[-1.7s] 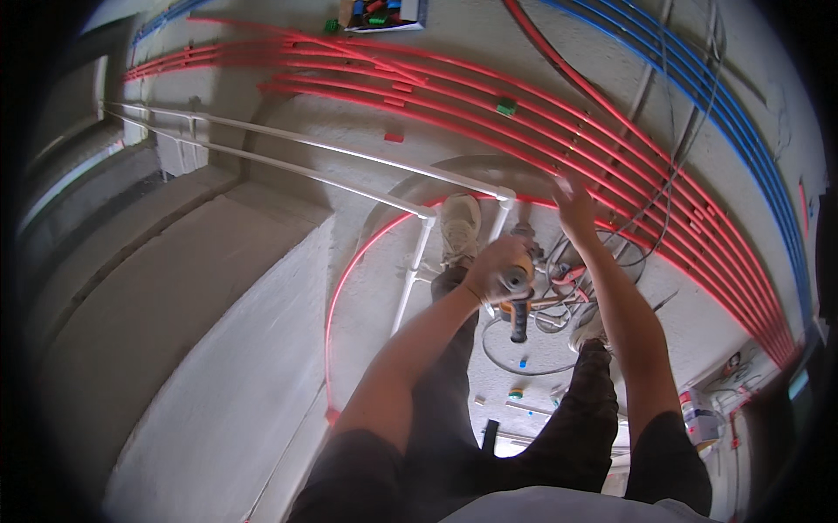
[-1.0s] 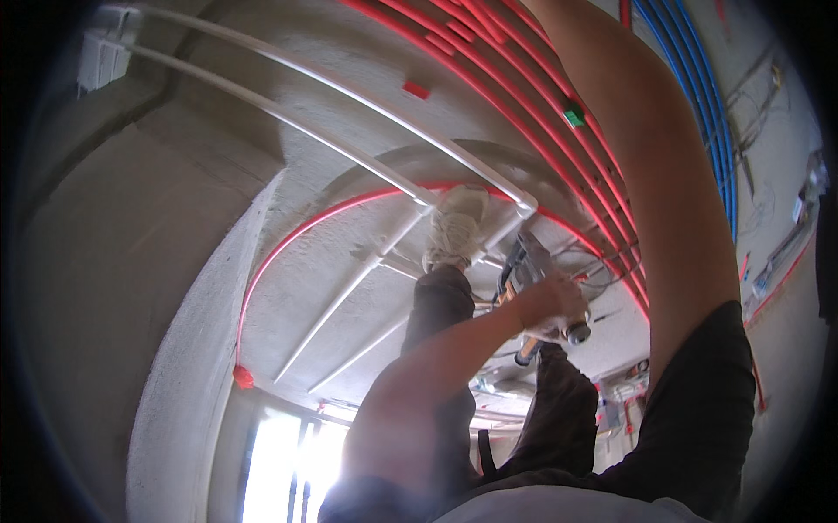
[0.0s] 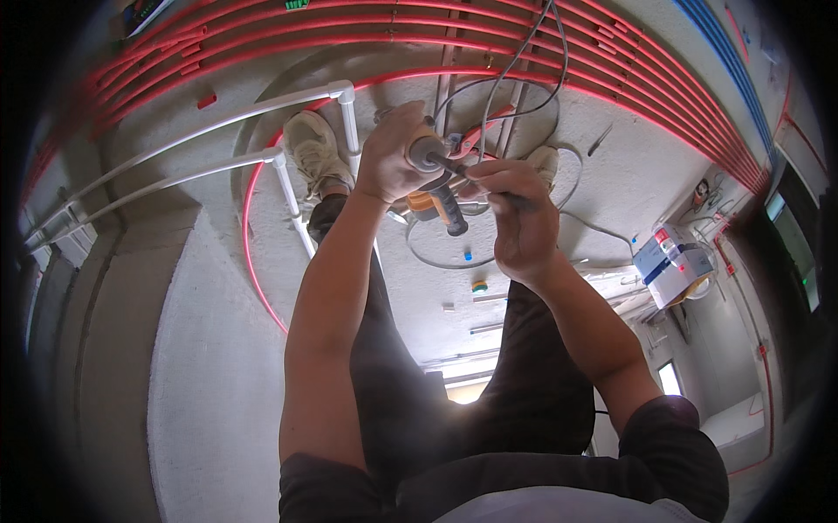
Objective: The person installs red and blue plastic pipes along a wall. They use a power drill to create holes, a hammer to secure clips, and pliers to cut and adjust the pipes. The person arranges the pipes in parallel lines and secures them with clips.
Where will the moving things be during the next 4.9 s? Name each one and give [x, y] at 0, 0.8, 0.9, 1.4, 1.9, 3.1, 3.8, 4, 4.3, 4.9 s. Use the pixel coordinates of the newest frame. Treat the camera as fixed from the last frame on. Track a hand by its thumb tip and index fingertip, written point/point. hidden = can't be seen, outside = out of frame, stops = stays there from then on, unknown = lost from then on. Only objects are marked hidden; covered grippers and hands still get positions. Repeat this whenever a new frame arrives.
grey and orange rotary hammer drill: [422, 173] [406, 178] [405, 179] [388, 166] [420, 235] [413, 236] [420, 275] [380, 259] [401, 247] [481, 193]
steel drill bit: [477, 179] [352, 200] [341, 203] [295, 214] [349, 320] [360, 325] [213, 365] [180, 247] [272, 114] [343, 95]
left hand: [445, 155]/[430, 110] [411, 162]/[400, 118] [409, 159]/[395, 118] [401, 180]/[393, 176] [446, 268]/[436, 263] [442, 272]/[438, 272] [368, 332]/[381, 318] [323, 260]/[301, 250] [374, 181]/[345, 181] [422, 174]/[404, 167]
right hand: [484, 195]/[480, 181] [410, 202]/[392, 190] [406, 203]/[390, 190] [447, 172]/[449, 155] [445, 212]/[445, 211] [452, 219]/[450, 207] [509, 194]/[468, 203] [530, 281]/[480, 232] [449, 378]/[456, 302] [558, 255]/[547, 202]

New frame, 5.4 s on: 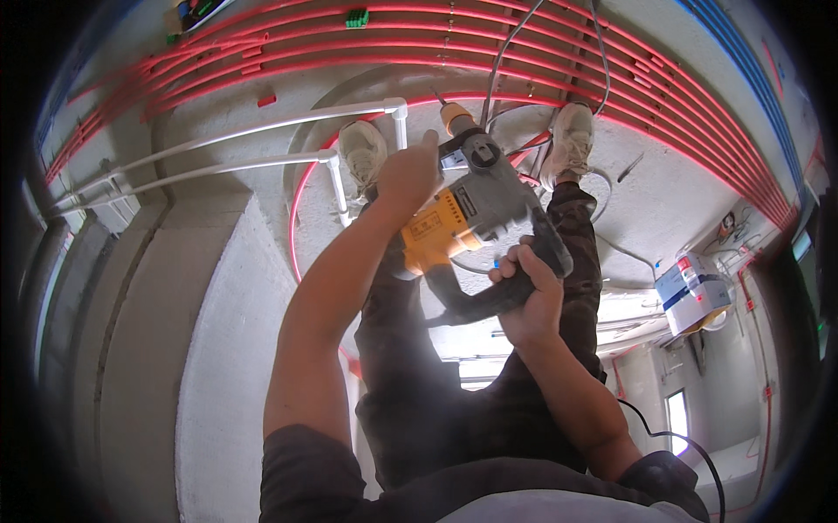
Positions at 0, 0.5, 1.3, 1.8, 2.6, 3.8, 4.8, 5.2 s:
grey and orange rotary hammer drill: [478, 207] [455, 184] [455, 175] [461, 180] [454, 168] [425, 168] [420, 178] [411, 177]
steel drill bit: [437, 97] [446, 87] [447, 77] [459, 79] [457, 75] [423, 76] [402, 80] [401, 80]
left hand: [431, 165]/[427, 151] [411, 142]/[412, 127] [413, 138]/[419, 124] [422, 144]/[424, 127] [417, 134]/[419, 119] [395, 135]/[394, 123] [385, 148]/[386, 131] [382, 145]/[385, 125]
right hand: [524, 253]/[526, 240] [489, 227]/[497, 219] [495, 215]/[502, 206] [500, 228]/[508, 217] [490, 212]/[498, 204] [456, 195]/[471, 188] [457, 212]/[468, 199] [446, 218]/[460, 206]

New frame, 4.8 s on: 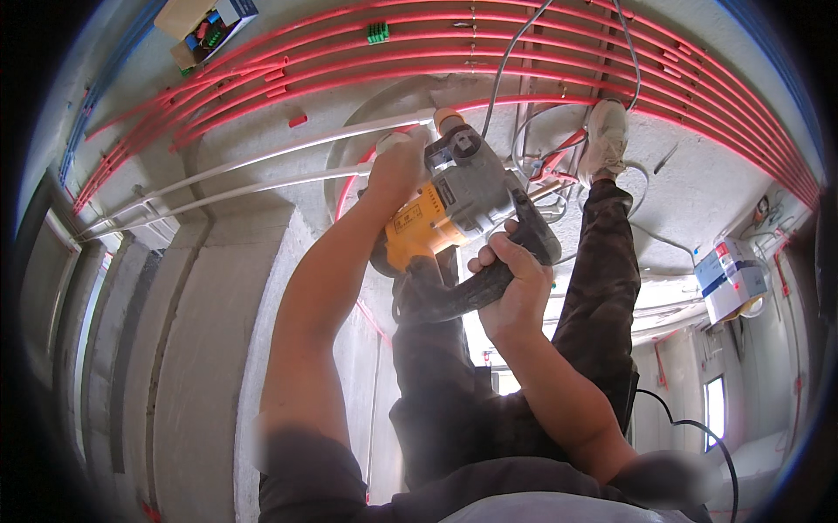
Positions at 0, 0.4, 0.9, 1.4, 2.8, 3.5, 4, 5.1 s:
grey and orange rotary hammer drill: [461, 199] [453, 197] [451, 196] [456, 198] [434, 184] [404, 158] [425, 176] [419, 205]
steel drill bit: [433, 101] [432, 101] [434, 101] [436, 101] [425, 97] hidden hidden [403, 104]
left hand: [423, 164]/[422, 147] [420, 162]/[421, 142] [417, 163]/[420, 144] [420, 162]/[422, 145] [414, 149]/[412, 135] [407, 120]/[410, 118] [414, 145]/[408, 127] [395, 167]/[397, 151]
right hand: [500, 240]/[509, 224] [489, 244]/[502, 229] [487, 245]/[498, 231] [495, 249]/[503, 235] [469, 205]/[472, 205] [428, 129]/[394, 161] [443, 196]/[448, 192] [435, 242]/[445, 227]

